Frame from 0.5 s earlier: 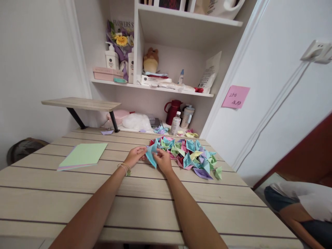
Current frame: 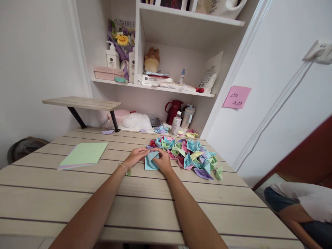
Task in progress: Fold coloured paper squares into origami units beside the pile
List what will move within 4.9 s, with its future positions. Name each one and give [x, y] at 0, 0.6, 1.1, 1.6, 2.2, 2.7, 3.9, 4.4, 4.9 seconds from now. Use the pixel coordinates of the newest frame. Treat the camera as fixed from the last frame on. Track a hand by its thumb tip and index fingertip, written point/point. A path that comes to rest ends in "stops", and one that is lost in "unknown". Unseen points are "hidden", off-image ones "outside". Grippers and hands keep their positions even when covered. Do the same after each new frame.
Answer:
light blue origami paper: [151, 161] [153, 162] [152, 160] [153, 160] [152, 161] [153, 162] [145, 155] stops
left hand: [149, 153]/[150, 152] [150, 155]/[151, 155] [148, 153]/[149, 151] [149, 154]/[148, 155] [149, 154]/[149, 156] [149, 156]/[149, 156] [145, 150]/[143, 148] [145, 151]/[147, 148] [145, 150]/[147, 148]

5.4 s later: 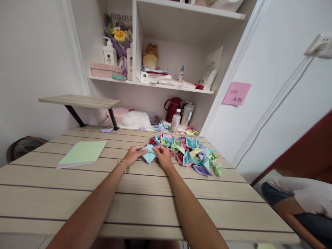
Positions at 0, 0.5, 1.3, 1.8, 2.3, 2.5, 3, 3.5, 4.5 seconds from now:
light blue origami paper: [149, 154] [149, 151] [149, 154] [146, 151] [146, 151] [149, 152] [146, 153] [152, 157] [151, 143]
left hand: [148, 152]/[148, 149] [145, 149]/[144, 147] [148, 153]/[147, 147] [144, 147]/[142, 144] [146, 151]/[146, 146] [148, 153]/[148, 148] [148, 153]/[144, 147] [148, 151]/[146, 152] [148, 150]/[145, 148]
right hand: [154, 149]/[154, 152] [155, 148]/[154, 149] [153, 151]/[153, 149] [153, 152]/[152, 147] [153, 151]/[152, 150] [155, 148]/[154, 151] [150, 153]/[153, 148] [155, 148]/[157, 145] [155, 148]/[156, 150]

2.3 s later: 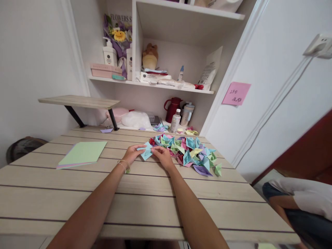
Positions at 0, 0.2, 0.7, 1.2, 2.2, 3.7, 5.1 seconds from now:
light blue origami paper: [146, 151] [148, 152] [146, 153] [152, 157] [151, 144] [151, 148] [147, 152]
right hand: [153, 151]/[152, 150] [155, 149]/[154, 151] [150, 154]/[153, 148] [155, 148]/[157, 146] [155, 148]/[156, 150] [154, 150]/[156, 150] [151, 153]/[149, 149]

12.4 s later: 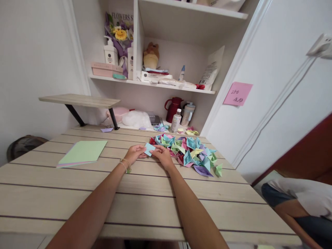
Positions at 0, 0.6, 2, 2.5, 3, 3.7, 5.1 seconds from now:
left hand: [148, 150]/[147, 151] [151, 154]/[150, 152] [149, 151]/[147, 150] [151, 155]/[151, 153] [149, 152]/[150, 152] [150, 155]/[147, 154] [152, 157]/[152, 155]

